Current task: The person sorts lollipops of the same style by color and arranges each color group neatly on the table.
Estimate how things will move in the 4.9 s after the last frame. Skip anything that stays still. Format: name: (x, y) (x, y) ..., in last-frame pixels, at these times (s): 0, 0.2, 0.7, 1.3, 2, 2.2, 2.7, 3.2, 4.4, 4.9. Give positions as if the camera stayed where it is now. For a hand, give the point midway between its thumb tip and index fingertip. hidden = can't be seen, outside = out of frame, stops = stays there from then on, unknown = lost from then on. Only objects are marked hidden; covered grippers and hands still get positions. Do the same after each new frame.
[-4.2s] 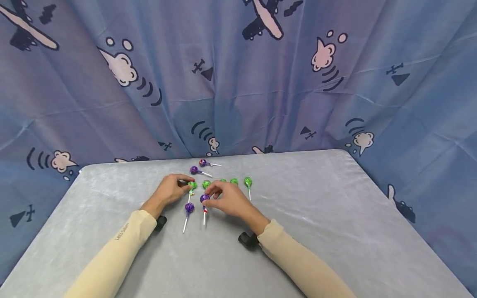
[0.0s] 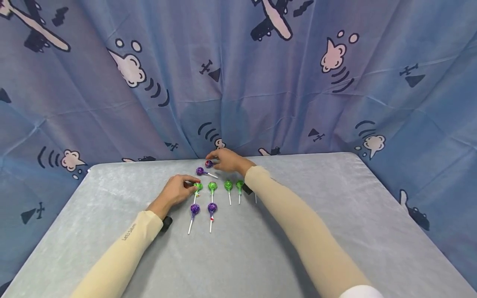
purple lollipop: (212, 165) (212, 165) (215, 168) (217, 169) (218, 169) (219, 169) (219, 170) (221, 181) (234, 208) (236, 211)
right hand: (218, 163) (217, 164) (220, 167) (221, 168) (222, 168) (222, 167) (221, 168) (224, 179) (236, 203) (239, 206)

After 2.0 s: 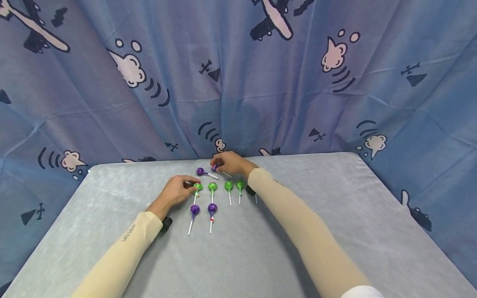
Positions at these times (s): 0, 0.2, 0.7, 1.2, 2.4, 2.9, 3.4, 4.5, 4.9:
purple lollipop: (218, 170) (219, 169) (219, 170) (222, 181) (235, 209) (236, 212) (235, 213) (231, 214) (232, 215)
right hand: (222, 168) (223, 167) (221, 169) (224, 179) (237, 203) (240, 207) (240, 206) (237, 205) (223, 186)

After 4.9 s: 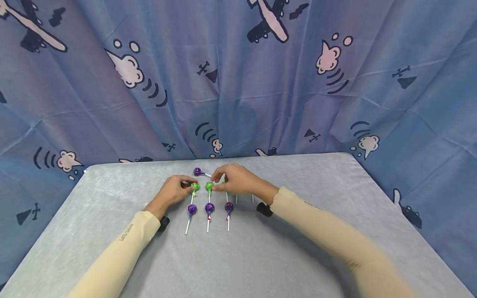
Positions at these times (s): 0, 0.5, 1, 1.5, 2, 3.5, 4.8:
purple lollipop: (203, 173) (203, 173) (203, 173) (201, 172) (202, 173) (206, 176) (221, 185)
right hand: (221, 186) (214, 174) (212, 172) (206, 172) (207, 174) (211, 175) (223, 185)

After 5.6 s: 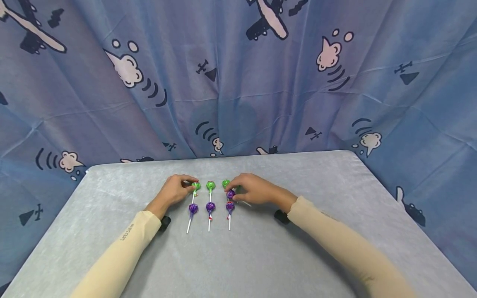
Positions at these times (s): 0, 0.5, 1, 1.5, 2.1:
purple lollipop: (235, 197) (243, 204) (243, 205) (244, 206) (245, 210)
right hand: (237, 195) (245, 201) (244, 202) stops

